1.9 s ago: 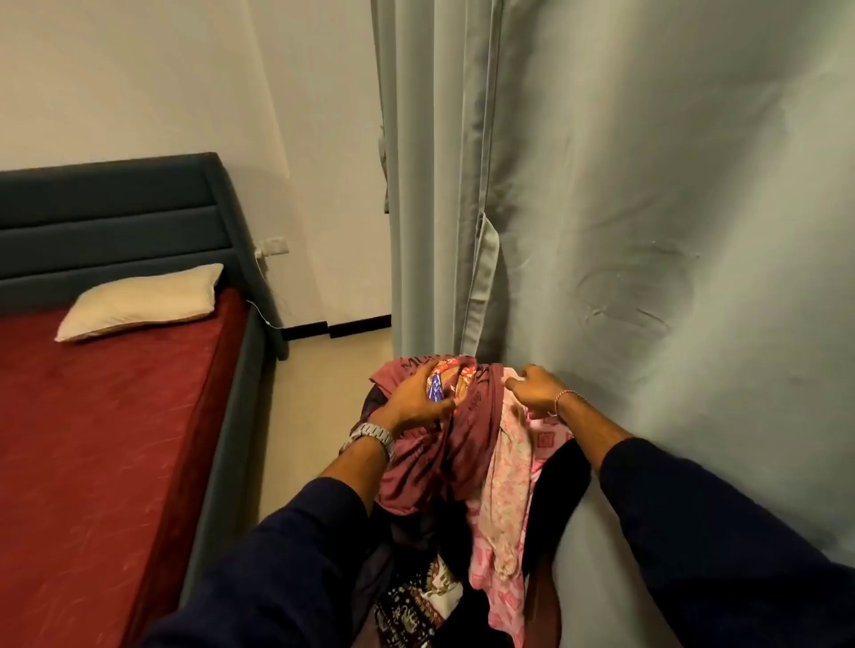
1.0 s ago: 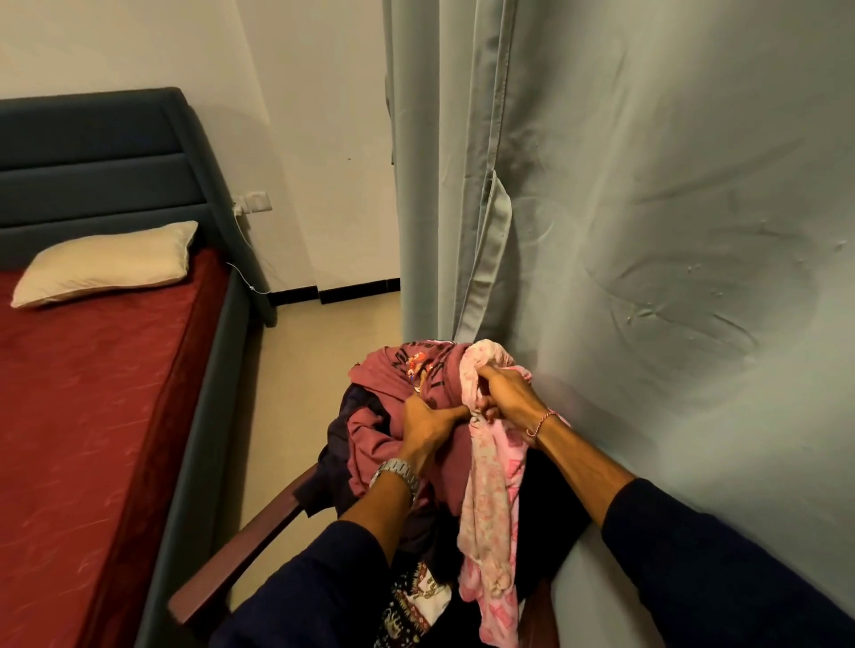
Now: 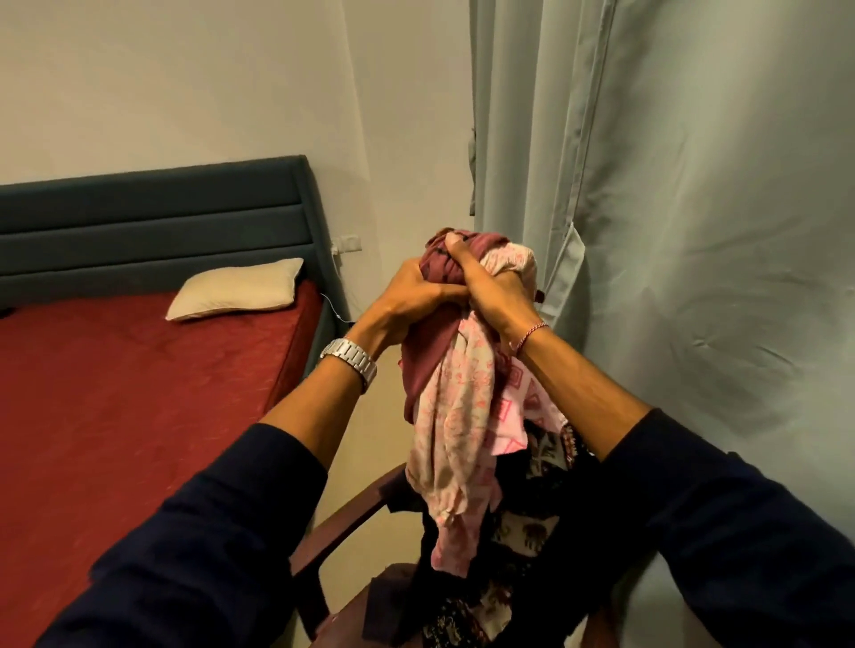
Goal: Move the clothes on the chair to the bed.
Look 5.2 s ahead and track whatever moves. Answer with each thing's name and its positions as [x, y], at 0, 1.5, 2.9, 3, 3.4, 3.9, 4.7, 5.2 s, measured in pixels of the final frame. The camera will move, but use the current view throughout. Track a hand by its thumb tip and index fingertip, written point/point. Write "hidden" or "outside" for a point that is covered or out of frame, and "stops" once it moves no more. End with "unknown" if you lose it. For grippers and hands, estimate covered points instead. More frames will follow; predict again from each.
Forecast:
pink and maroon clothes bundle: [465, 367] outside [6, 481] stops
elephant-print and black clothes bundle: [528, 528] [528, 528] [528, 528] [528, 528] [528, 528] [528, 528] [485, 482] [498, 471]
left hand: [472, 293]/[468, 274] outside outside outside [34, 417]/[13, 372] [245, 378]/[247, 334] [468, 409]/[439, 383] [461, 385]/[456, 381]
right hand: [453, 230]/[471, 275] outside outside outside/[8, 390] [57, 399]/[78, 365] [260, 373]/[288, 335] [596, 454]/[648, 477] [622, 446]/[621, 445]

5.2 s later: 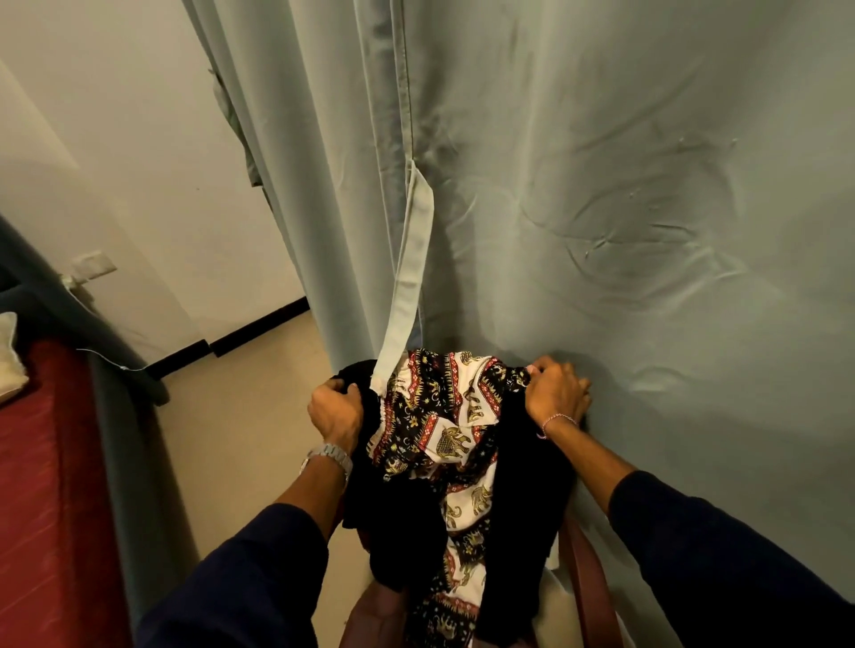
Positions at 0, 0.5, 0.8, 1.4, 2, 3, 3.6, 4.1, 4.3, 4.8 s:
elephant-print and black clothes bundle: [457, 468] [463, 460] [477, 467] [486, 445] [461, 396] outside hidden hidden hidden outside
left hand: [355, 389]/[346, 386] [424, 357]/[440, 377] [507, 419]/[470, 386] [480, 377]/[463, 370] [478, 350]/[457, 337] outside unknown
right hand: [537, 372]/[533, 371] [497, 358]/[490, 365] [500, 364]/[491, 365] [533, 342]/[533, 392] [458, 279]/[441, 284] unknown

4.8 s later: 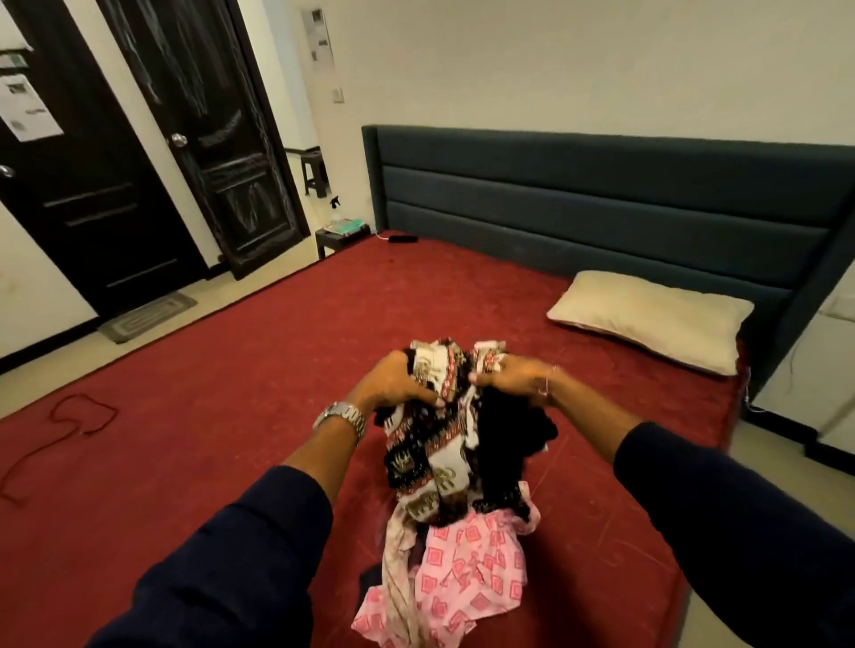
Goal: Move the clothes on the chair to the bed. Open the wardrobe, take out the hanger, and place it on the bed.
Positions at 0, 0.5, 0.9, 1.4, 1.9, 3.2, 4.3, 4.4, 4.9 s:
elephant-print and black clothes bundle: [457, 430] [457, 498] [460, 534] [457, 631] [457, 631] hidden hidden hidden hidden
left hand: [437, 409]/[424, 390] [400, 495]/[381, 458] [384, 523]/[371, 467] outside/[233, 553] outside unknown
right hand: [467, 377]/[487, 382] [486, 467]/[505, 462] [434, 480]/[443, 448] [275, 617]/[279, 529] outside unknown

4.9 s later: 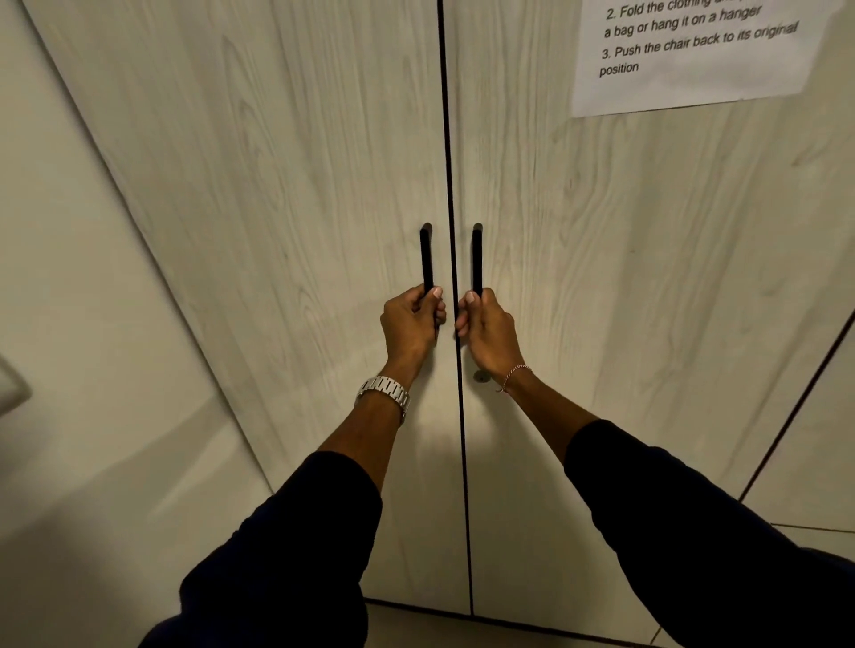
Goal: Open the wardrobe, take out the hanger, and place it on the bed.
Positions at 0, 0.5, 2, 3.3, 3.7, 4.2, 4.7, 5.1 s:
light wood wardrobe door: [307, 267] [292, 279] outside outside stops
light wood wardrobe door with paper notice: [635, 281] [637, 300] outside outside outside outside outside outside
left hand: [437, 289]/[444, 298] [418, 314]/[427, 324] [116, 492]/[158, 494] outside unknown
right hand: [474, 294]/[462, 311] [464, 318]/[467, 328] [726, 542]/[685, 571] outside unknown

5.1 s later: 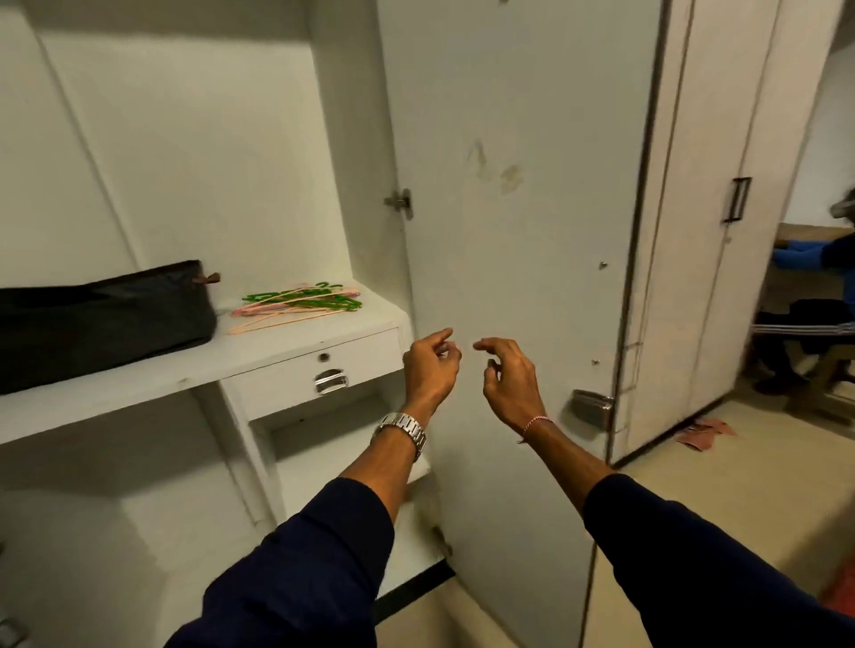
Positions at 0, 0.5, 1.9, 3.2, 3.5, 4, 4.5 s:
left hand: [455, 346]/[449, 330] [149, 442]/[154, 432] outside outside outside outside outside
right hand: [494, 368]/[477, 347] [219, 436]/[201, 421] outside outside outside outside outside

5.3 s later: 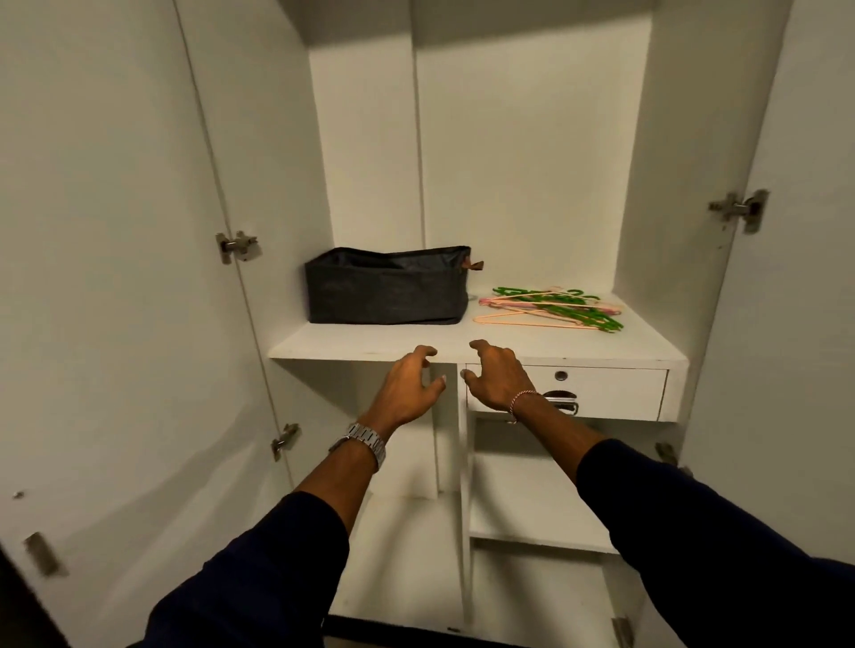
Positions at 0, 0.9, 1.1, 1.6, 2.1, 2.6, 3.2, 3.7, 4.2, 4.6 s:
bunch of green, peach and pink hangers: [550, 309] [550, 309] [550, 309] [550, 309] [562, 297] [565, 296] [556, 282] [561, 308] [572, 314] [593, 311]
left hand: [445, 376]/[434, 350] [505, 331]/[498, 329] [509, 314]/[505, 317] [514, 293]/[510, 303] [522, 281]/[515, 289] [517, 276]/[517, 283] [508, 269]/[506, 270] [517, 260]/[516, 263] [559, 287]/[558, 289] [580, 280]/[572, 280]
right hand: [462, 372]/[474, 342] [553, 309]/[553, 330] [598, 299]/[574, 331] [611, 285]/[589, 305] [604, 275]/[583, 289] [591, 288]/[591, 288] [645, 272]/[611, 285] [648, 262]/[598, 299] [566, 330]/[574, 338] [589, 296]/[595, 312]

